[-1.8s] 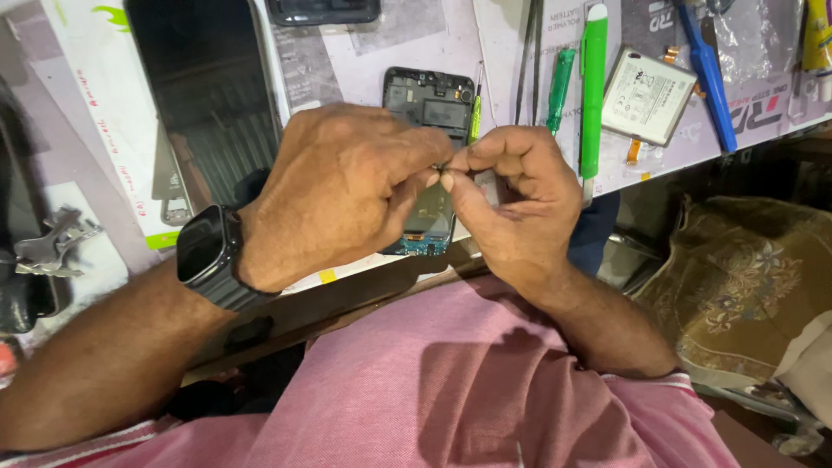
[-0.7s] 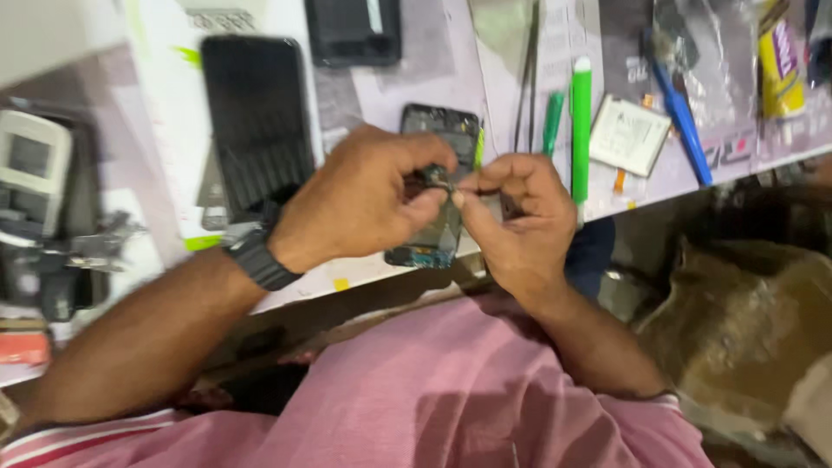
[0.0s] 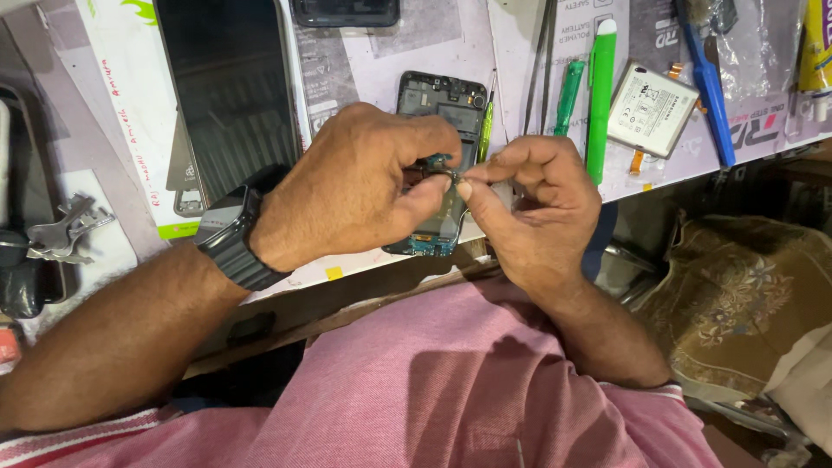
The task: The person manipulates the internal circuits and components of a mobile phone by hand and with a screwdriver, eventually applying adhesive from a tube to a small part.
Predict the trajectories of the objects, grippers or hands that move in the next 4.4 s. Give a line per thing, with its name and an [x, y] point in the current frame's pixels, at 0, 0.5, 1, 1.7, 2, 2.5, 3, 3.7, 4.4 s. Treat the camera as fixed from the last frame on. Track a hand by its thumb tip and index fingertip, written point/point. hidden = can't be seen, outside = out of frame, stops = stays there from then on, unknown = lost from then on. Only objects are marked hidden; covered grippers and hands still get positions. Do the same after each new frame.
right hand: [468, 186]/[503, 159] [471, 185]/[502, 160] [469, 188]/[501, 163] [461, 191]/[474, 182] [463, 190]/[476, 188] [463, 190]/[475, 187] stops

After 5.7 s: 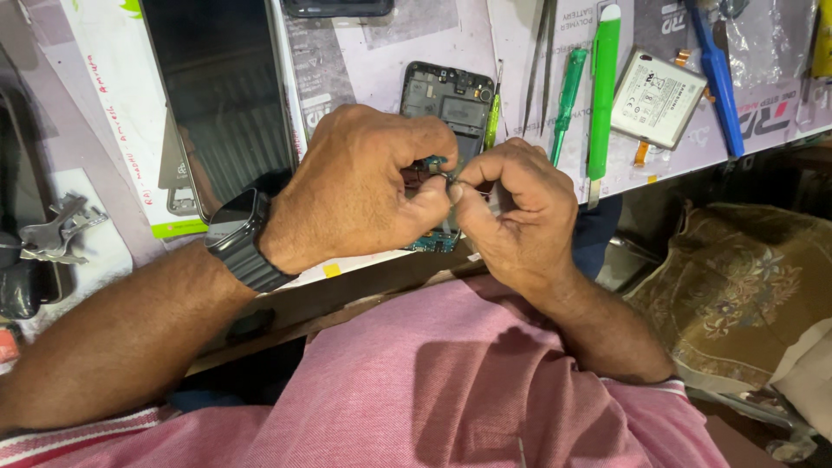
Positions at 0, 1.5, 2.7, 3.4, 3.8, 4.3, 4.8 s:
phone motherboard: [426, 170] [422, 169] [424, 171] [423, 171] [422, 170] [429, 158] [446, 139]
left hand: [444, 179]/[434, 181] [441, 186]/[436, 182] [443, 184]/[436, 181] [443, 188]/[439, 180] [439, 186]/[437, 180] [429, 173]/[450, 144] [432, 151]/[460, 75]
right hand: [459, 187]/[469, 183] [457, 198]/[468, 192] [453, 195]/[465, 190] [454, 196]/[466, 192] [455, 196]/[466, 192] [463, 200]/[476, 170] [478, 143]/[486, 109]

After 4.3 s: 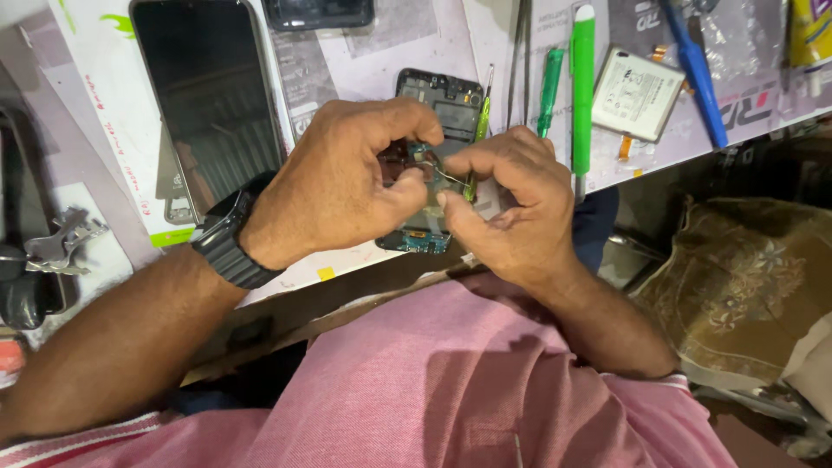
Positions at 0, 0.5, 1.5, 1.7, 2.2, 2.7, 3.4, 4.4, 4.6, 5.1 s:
phone motherboard: [411, 159] [426, 140] [424, 118] [419, 119] [433, 111] [437, 110] stops
left hand: [411, 173]/[431, 144] [414, 152]/[435, 77] [402, 132]/[419, 64] [403, 129]/[419, 64] [398, 156]/[417, 76] [401, 164]/[412, 71] [401, 157]/[412, 78] [404, 161]/[401, 71] [404, 162]/[401, 74] [407, 166]/[413, 87]
right hand: [447, 198]/[457, 168] [457, 142]/[462, 109] [455, 125]/[459, 92] [440, 124]/[441, 91] [470, 104]/[477, 74] [477, 95]/[475, 74] [471, 101]/[467, 79] [460, 102]/[458, 74] [459, 103]/[457, 76] [470, 93]/[475, 70]

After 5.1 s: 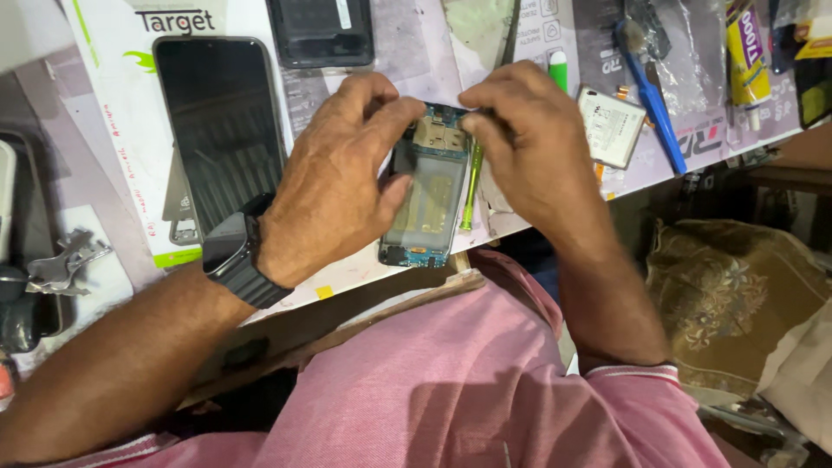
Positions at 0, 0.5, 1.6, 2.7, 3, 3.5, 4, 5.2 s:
phone motherboard: [438, 131] [438, 119] [440, 118] [437, 117] [449, 110] stops
small yellow-green screwdriver: [473, 179] [473, 179] [489, 135] [488, 145] stops
left hand: [408, 186]/[415, 115] [411, 179]/[423, 125] [416, 179]/[423, 127] [414, 173]/[422, 127] [424, 172]/[454, 139] [426, 172]/[453, 146] [424, 174]/[452, 149] [420, 178]/[450, 153]
right hand: [465, 120]/[469, 100] [479, 188]/[479, 168] [477, 184]/[477, 153] [470, 186]/[469, 149] [471, 181]/[465, 148] [474, 199]/[463, 174] [466, 204]/[459, 180] [467, 204]/[458, 180]

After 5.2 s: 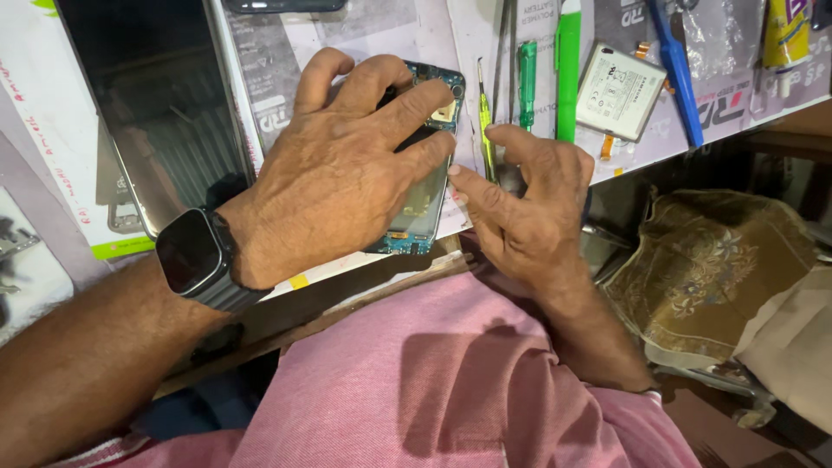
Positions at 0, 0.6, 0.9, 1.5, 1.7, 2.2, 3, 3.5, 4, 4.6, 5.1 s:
opened phone chassis: [419, 166] [421, 159] [423, 162] [415, 183] [415, 184] [409, 182] [415, 181] [414, 185] [401, 193] [411, 200] [415, 202]
phone motherboard: [441, 97] [443, 95] [445, 98] [440, 117] [440, 113] [431, 108] [439, 101] [436, 98] [433, 124] stops
left hand: [408, 170]/[443, 142] [405, 172]/[447, 146] [413, 168]/[454, 136] [425, 153]/[457, 139] [422, 155]/[451, 135] [424, 158]/[433, 141] [436, 140]/[434, 136] [432, 137]/[436, 122] [429, 163]/[434, 164] [424, 178]/[432, 167] [407, 163]/[425, 149]
right hand: [460, 197]/[451, 173] [462, 198]/[453, 170] [460, 197]/[455, 172] [439, 218]/[456, 182] [439, 218]/[460, 184] [442, 212]/[447, 177] [441, 216]/[452, 178] [439, 217]/[450, 176] [433, 214]/[450, 180] [454, 224]/[449, 187] [456, 217]/[445, 188]

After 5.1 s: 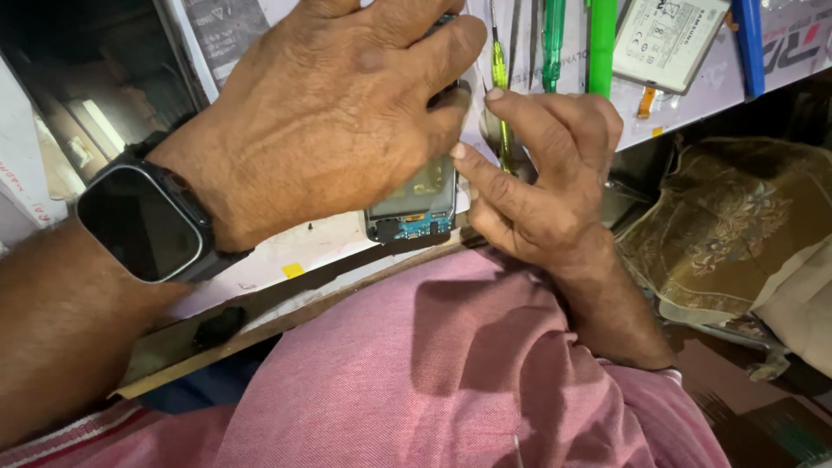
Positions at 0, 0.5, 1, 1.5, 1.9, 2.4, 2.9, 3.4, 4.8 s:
opened phone chassis: [419, 162] [410, 146] [400, 148] [408, 146] [410, 147] [409, 150] [409, 144] stops
left hand: [409, 116]/[430, 98] [416, 132]/[432, 119] [406, 137]/[429, 117] [405, 137]/[422, 116] [427, 97]/[434, 55] [422, 124]/[412, 26] [424, 117]/[400, 6] [418, 118]/[389, 2] [421, 121]/[379, 22]
right hand: [466, 180]/[453, 146] [467, 203]/[452, 175] [465, 184]/[445, 159] [457, 220]/[445, 194] [471, 198]/[452, 170] [483, 148]/[459, 120] [452, 146]/[473, 141] [455, 112]/[483, 101] [451, 83]/[483, 78]

